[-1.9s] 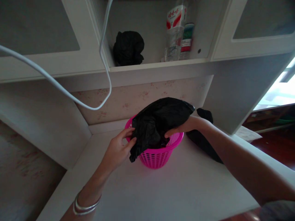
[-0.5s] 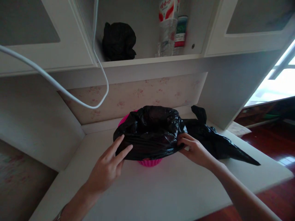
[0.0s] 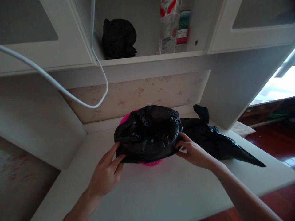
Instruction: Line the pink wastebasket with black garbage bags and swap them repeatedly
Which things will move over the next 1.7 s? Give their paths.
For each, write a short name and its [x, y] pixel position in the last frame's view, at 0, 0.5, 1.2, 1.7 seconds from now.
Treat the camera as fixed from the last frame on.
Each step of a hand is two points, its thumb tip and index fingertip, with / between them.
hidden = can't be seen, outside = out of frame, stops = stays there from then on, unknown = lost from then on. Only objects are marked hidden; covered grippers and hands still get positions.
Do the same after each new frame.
pink plastic wastebasket: [150, 158] [150, 158] [152, 152] [155, 148]
black garbage bag: [148, 134] [150, 134] [151, 142] [155, 145]
left hand: [119, 161]/[125, 156] [112, 122]/[114, 122] [118, 136]/[116, 133] [123, 147]/[121, 153]
right hand: [176, 152]/[176, 151] [185, 120]/[185, 117] [174, 115]/[171, 112] [168, 107]/[166, 109]

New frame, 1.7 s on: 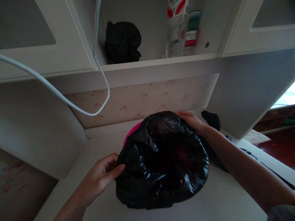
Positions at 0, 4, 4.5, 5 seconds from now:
pink plastic wastebasket: [161, 163] [139, 166] stops
black garbage bag: [161, 160] [138, 160] [140, 165] [137, 160]
left hand: [126, 163]/[122, 169] [125, 210]/[138, 174] [115, 186]/[131, 190] [150, 205]/[149, 175]
right hand: [174, 114]/[173, 116] [180, 208]/[146, 177] [175, 220]/[157, 191] [170, 175]/[162, 162]

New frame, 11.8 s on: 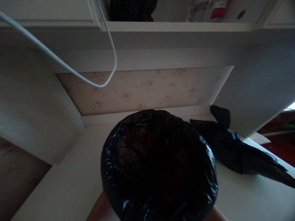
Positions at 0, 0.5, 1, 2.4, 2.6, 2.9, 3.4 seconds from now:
pink plastic wastebasket: hidden hidden [157, 173] [173, 198] stops
black garbage bag: hidden hidden [156, 164] [154, 169] [150, 169] [159, 165] [158, 154]

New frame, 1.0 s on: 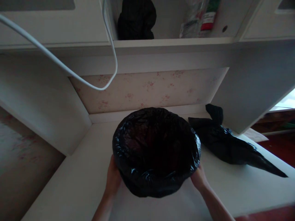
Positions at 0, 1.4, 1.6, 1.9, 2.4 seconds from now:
pink plastic wastebasket: [156, 153] [164, 157] stops
black garbage bag: [156, 152] [153, 152] [151, 154] [157, 148] [157, 139]
left hand: [124, 157]/[121, 148] [127, 170]/[113, 145] unknown
right hand: [187, 157]/[192, 142] [195, 171]/[202, 156] [192, 172]/[194, 162] [206, 160]/[202, 155] [201, 127]/[197, 132]

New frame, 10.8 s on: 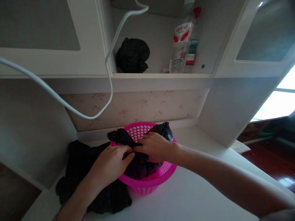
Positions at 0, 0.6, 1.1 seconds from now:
left hand: [134, 152]/[134, 153] [141, 156]/[138, 158] [122, 152]/[124, 159]
right hand: [143, 156]/[135, 151] [155, 153]/[150, 153] [165, 129]/[163, 133]

